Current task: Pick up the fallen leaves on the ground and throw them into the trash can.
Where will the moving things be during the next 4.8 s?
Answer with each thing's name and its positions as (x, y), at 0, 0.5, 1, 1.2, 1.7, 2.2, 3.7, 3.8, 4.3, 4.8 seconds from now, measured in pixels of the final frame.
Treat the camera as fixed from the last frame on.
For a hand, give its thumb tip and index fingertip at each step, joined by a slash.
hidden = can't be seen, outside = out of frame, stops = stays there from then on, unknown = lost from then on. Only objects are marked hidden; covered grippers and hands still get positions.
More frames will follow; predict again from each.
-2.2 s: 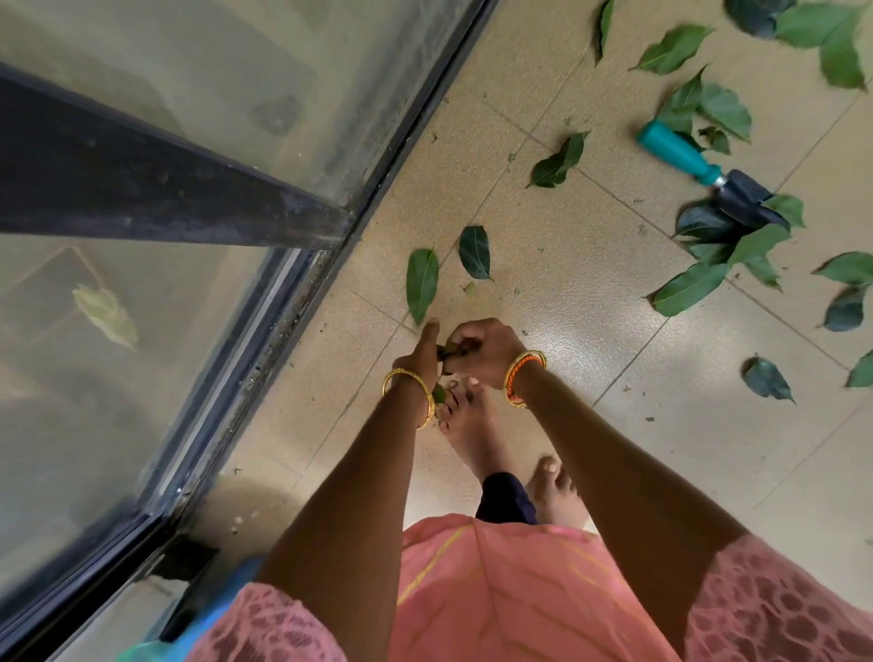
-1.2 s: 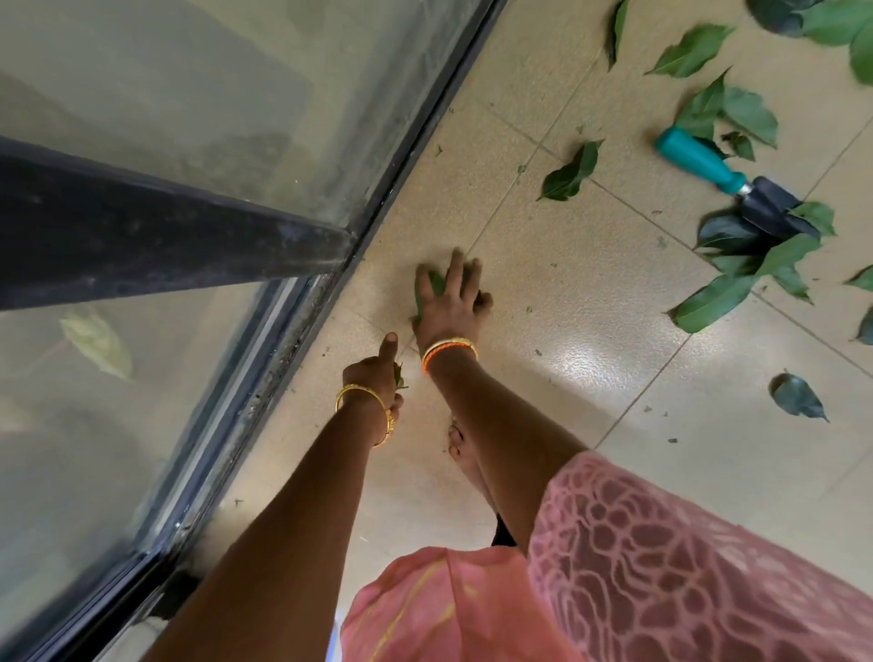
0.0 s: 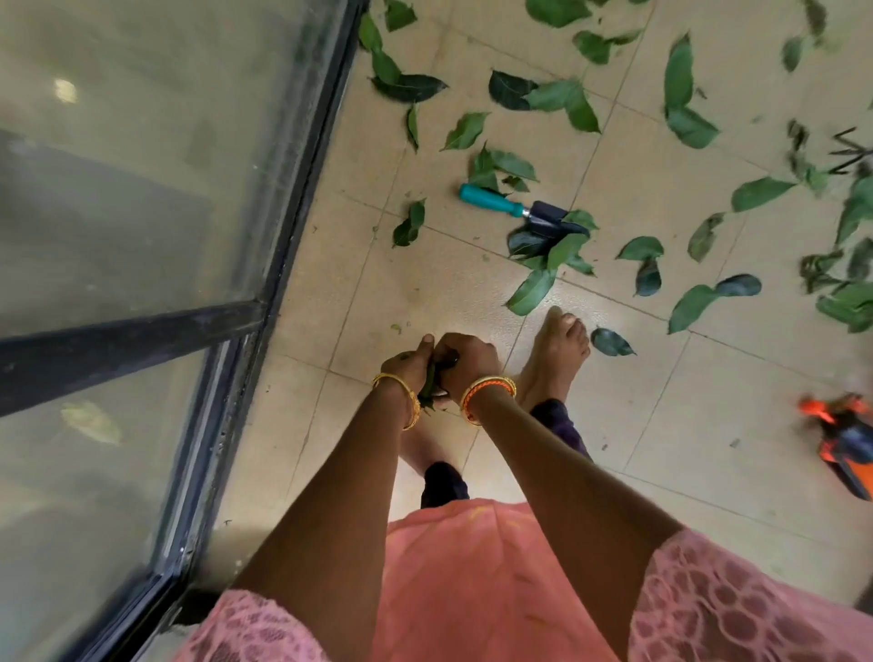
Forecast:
bunch of green leaves: (431, 381) (472, 359) (485, 306) (486, 295) (515, 292) (532, 303) (580, 282) (578, 291) (587, 278) (613, 293)
dark green leaf: (611, 343) (611, 343) (611, 343) (611, 343) (611, 343) (611, 343) (611, 343) (611, 343) (616, 344) (624, 291)
left hand: (436, 331)/(440, 360) (482, 326)/(479, 342) (490, 293)/(491, 303) (491, 281)/(492, 290) (529, 263)/(529, 285) (535, 278)/(525, 303) (592, 264)/(580, 271) (598, 275)/(588, 284) (602, 278)/(600, 277) (643, 282)/(633, 282)
right hand: (449, 363)/(436, 358) (519, 320)/(522, 302) (529, 307)/(528, 268) (530, 293)/(530, 282) (545, 288)/(547, 282) (548, 292)/(566, 279) (595, 279)/(583, 278) (619, 296)/(607, 298) (615, 323)/(623, 354) (631, 297)/(628, 293)

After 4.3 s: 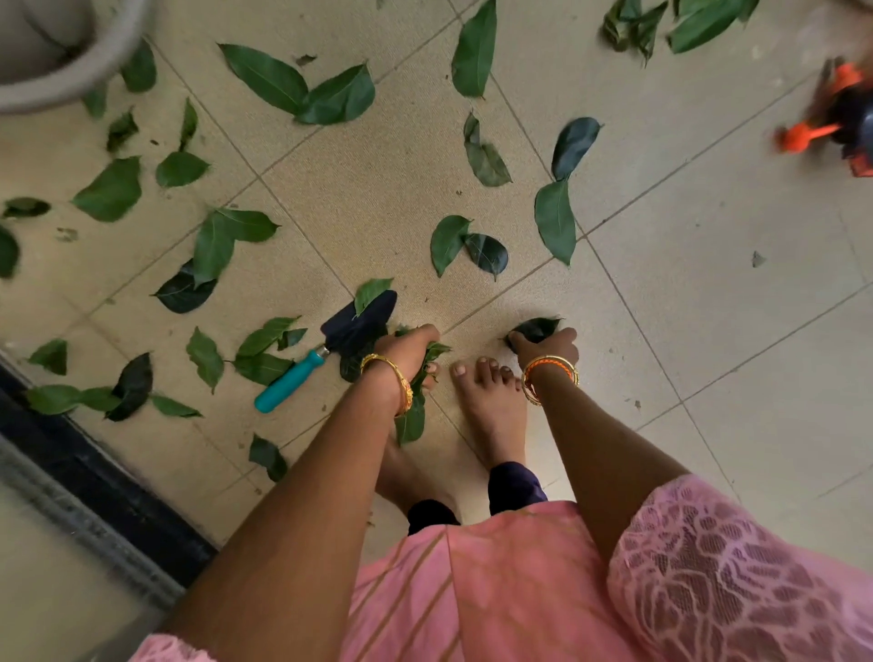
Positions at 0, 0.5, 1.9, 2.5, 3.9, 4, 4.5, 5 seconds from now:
bunch of green leaves: (426, 363) (461, 348) (404, 337) (363, 408) (313, 459) (313, 458) (356, 473) (351, 471)
dark green leaf: (536, 329) (475, 311) hidden hidden hidden hidden hidden hidden
left hand: (440, 337)/(433, 350) (469, 313)/(467, 311) (385, 290)/(396, 318) (347, 382)/(361, 396) (303, 424)/(302, 448) (303, 425)/(304, 448) (332, 440)/(338, 443) (320, 433)/(319, 428)
right hand: (506, 333)/(551, 335) (481, 326)/(476, 321) (424, 309)/(406, 291) (378, 334)/(371, 338) (376, 359)/(357, 352) (377, 362)/(355, 352) (367, 435)/(355, 439) (379, 416)/(384, 410)

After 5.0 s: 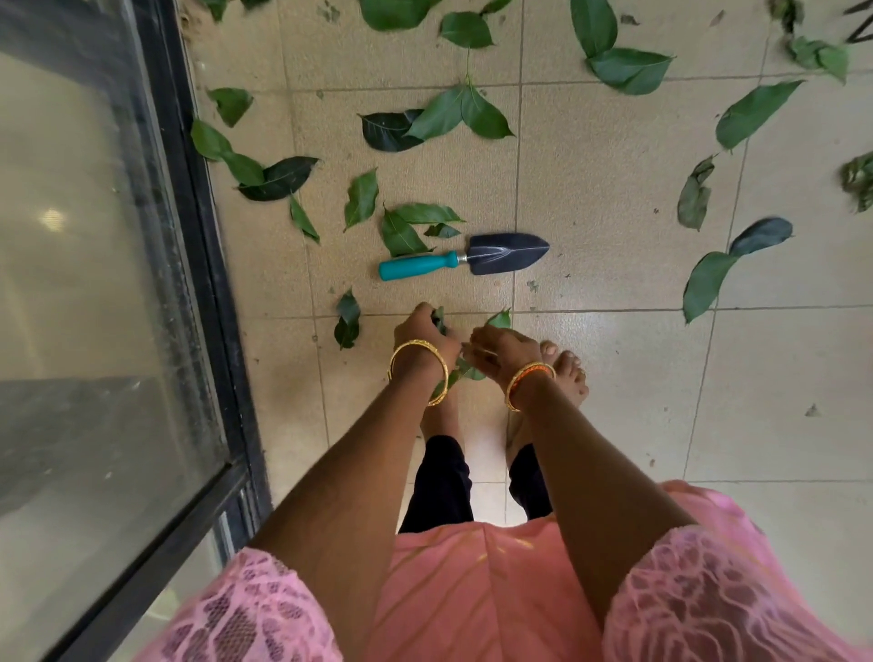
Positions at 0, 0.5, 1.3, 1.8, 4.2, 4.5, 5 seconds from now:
bunch of green leaves: (445, 369) (411, 359) (369, 331) (325, 417) hidden (381, 247) (379, 215)
long green leaf: (491, 332) (500, 338) (353, 288) hidden hidden hidden hidden
small cluster of green leaves: (415, 227) (415, 227) (415, 227) (415, 227) (401, 229) (373, 188) hidden
left hand: (444, 322)/(436, 318) (419, 306)/(403, 320) (382, 284)/(367, 305) (314, 392)/(322, 398) unknown
right hand: (474, 341)/(476, 339) (496, 345)/(513, 337) (374, 313)/(382, 292) (380, 389)/(360, 376) (408, 225)/(413, 220) (373, 223)/(377, 212) (390, 169)/(387, 175)

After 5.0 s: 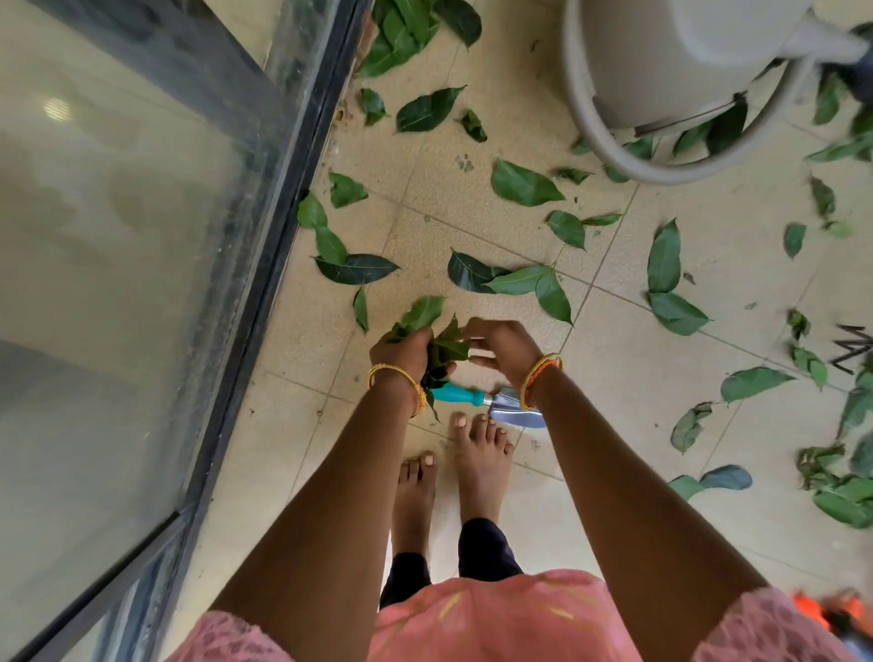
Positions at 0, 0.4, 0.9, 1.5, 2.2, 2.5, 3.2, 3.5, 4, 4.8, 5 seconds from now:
bunch of green leaves: (442, 355) (446, 347) (433, 361) (441, 447) hidden hidden hidden outside outside outside outside
sprig of green and dark leaves: (514, 281) (502, 277) (470, 292) hidden hidden hidden hidden hidden hidden hidden hidden
left hand: (434, 335)/(434, 343) (442, 320)/(446, 333) (431, 335)/(431, 346) (413, 467)/(407, 454) unknown
right hand: (469, 324)/(465, 328) (467, 284)/(523, 246) (482, 291)/(477, 284) (453, 437)/(419, 442) unknown

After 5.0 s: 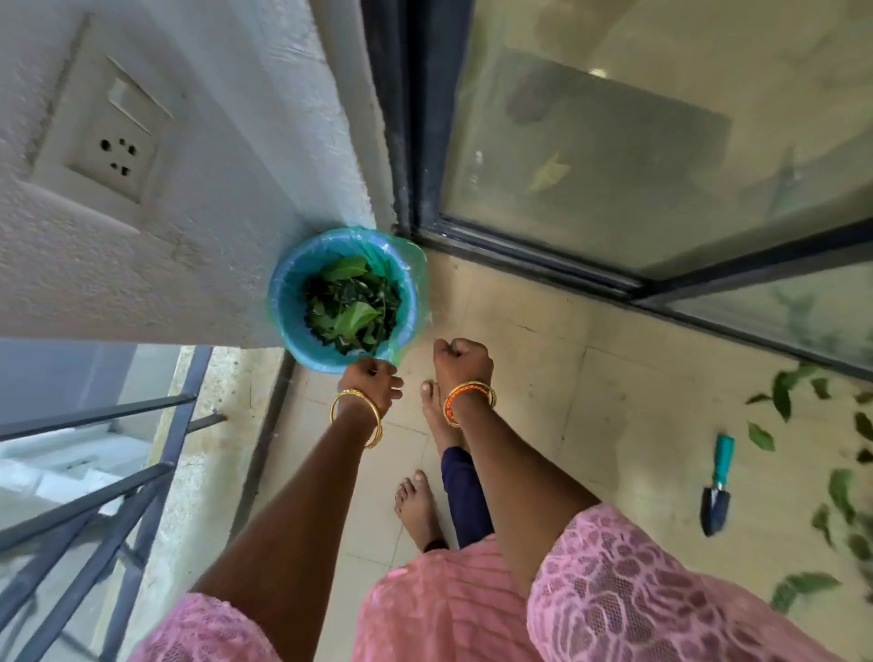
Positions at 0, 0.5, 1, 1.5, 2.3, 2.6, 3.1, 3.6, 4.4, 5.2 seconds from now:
handful of green leaves: hidden hidden hidden hidden hidden hidden (756, 629) (750, 583) hidden hidden
wilted pale leaf: (712, 626) (712, 626) (712, 626) (712, 626) (712, 626) (712, 626) (712, 626) (726, 629) outside hidden
left hand: (387, 374)/(399, 377) (553, 482)/(537, 478) (807, 654)/(785, 618) outside (710, 618)/(699, 607) (724, 650)/(716, 640) (760, 638)/(745, 629) (753, 588)/(737, 586) (792, 657)/(772, 639) outside
right hand: (446, 354)/(458, 376) (623, 513)/(622, 506) outside outside (654, 644)/(671, 647) (678, 658)/(676, 653) (756, 657)/outside (722, 633)/(719, 632) outside outside

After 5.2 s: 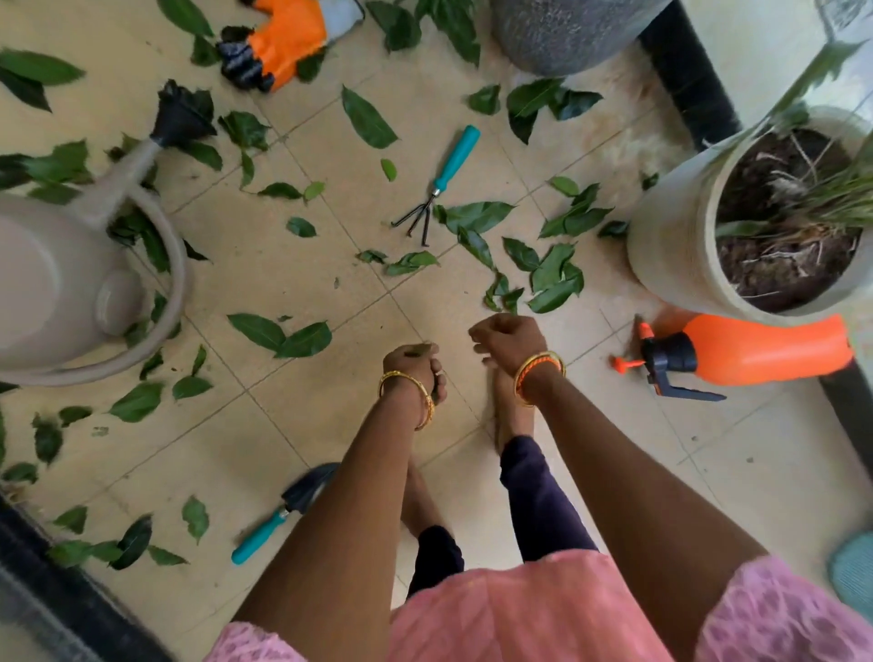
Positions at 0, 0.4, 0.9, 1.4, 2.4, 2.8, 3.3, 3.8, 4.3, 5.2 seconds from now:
handful of green leaves: hidden hidden (459, 323) hidden hidden hidden (550, 279) (477, 278) (527, 281) (528, 278)
left hand: (433, 345)/(445, 355) (447, 318)/(459, 339) (449, 300)/(461, 319) (493, 294)/(509, 319) (505, 302)/(511, 317) (547, 283)/(544, 315) (550, 263)/(558, 266) (490, 241)/(488, 267) (532, 242)/(536, 263) (518, 260)/(533, 267)
right hand: (481, 334)/(477, 335) (489, 309)/(508, 276) (508, 296)/(504, 292) (499, 323)/(494, 289) (580, 293)/(591, 278) (566, 310)/(554, 305) (554, 270)/(559, 261) (568, 213)/(596, 204) (597, 220)/(599, 213) (557, 287)/(569, 273)

